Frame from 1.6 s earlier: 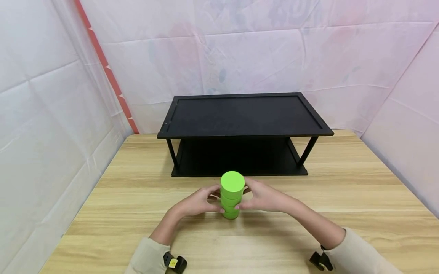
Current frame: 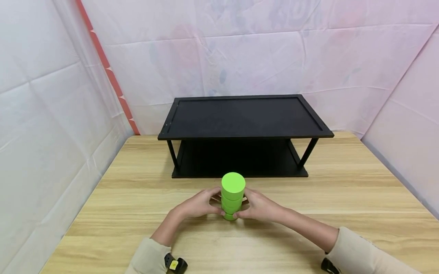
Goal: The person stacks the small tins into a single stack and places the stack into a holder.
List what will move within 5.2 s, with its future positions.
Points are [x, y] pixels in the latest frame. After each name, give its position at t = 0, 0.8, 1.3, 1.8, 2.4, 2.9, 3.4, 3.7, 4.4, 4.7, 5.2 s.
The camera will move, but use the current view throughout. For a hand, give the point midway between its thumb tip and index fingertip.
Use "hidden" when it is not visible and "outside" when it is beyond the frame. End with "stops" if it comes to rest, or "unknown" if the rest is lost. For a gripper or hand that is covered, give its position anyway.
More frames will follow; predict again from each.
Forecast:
small green round tin: [233, 186] [233, 185] [233, 186] [233, 185] [234, 184] [237, 179] [238, 176] [238, 174] [241, 168] [243, 166] [244, 163]
stack of green round tins: [231, 208] [231, 208] [231, 208] [231, 207] [232, 205] [235, 201] [236, 198] [237, 198] [238, 191] [240, 190] [241, 188]
left hand: [232, 207] [234, 210] [235, 210] [235, 210] [236, 209] [239, 207] [240, 205] [241, 204] [241, 198] [243, 197] [244, 195]
right hand: [235, 206] [235, 210] [234, 210] [234, 210] [236, 209] [238, 207] [240, 205] [241, 203] [244, 199] [244, 198] [245, 195]

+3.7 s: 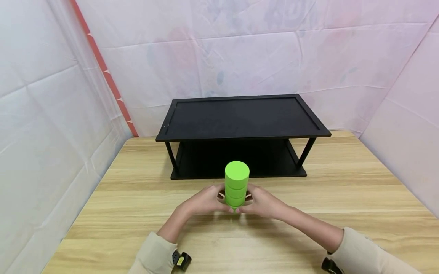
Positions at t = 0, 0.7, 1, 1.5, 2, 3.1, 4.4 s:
small green round tin: [237, 174] [239, 168] [241, 166] [242, 163] [244, 162] [245, 152] [247, 141]
stack of green round tins: [235, 198] [237, 192] [238, 191] [239, 189] [241, 187] [241, 178] [244, 169]
left hand: [239, 205] [240, 198] [241, 197] [243, 195] [243, 193] [243, 185] [246, 175]
right hand: [239, 204] [242, 200] [242, 198] [244, 195] [245, 193] [246, 185] [248, 176]

